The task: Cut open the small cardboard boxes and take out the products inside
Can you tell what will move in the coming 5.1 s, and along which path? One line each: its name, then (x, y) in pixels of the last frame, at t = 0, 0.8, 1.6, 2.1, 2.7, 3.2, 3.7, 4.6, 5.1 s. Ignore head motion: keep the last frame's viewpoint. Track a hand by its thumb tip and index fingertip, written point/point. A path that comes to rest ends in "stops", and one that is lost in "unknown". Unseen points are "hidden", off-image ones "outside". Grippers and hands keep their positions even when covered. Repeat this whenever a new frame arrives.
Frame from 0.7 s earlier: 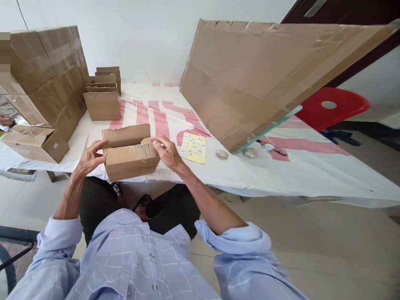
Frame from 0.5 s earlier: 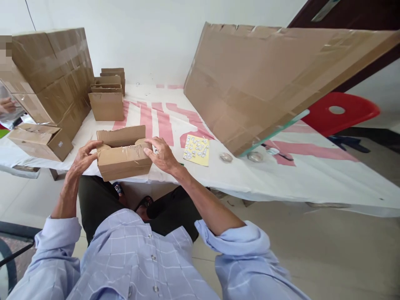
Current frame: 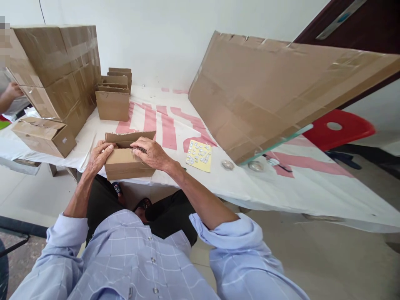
small scrap of tape: hidden (132, 153) (132, 153) (132, 151) (130, 152) (130, 148) (195, 150) (216, 162) (228, 157)
left hand: (113, 146)/(116, 148) (117, 145)/(114, 152) (118, 148)/(116, 153) (117, 148)/(115, 153) (117, 147)/(114, 151) (115, 143)/(112, 146) stops
right hand: (133, 150)/(128, 149) (134, 150)/(129, 153) (132, 149)/(130, 154) (132, 148)/(130, 154) (130, 152)/(126, 152) (130, 149)/(127, 154) (185, 142)/(184, 146) (216, 163)/(216, 165) (234, 156)/(235, 157)

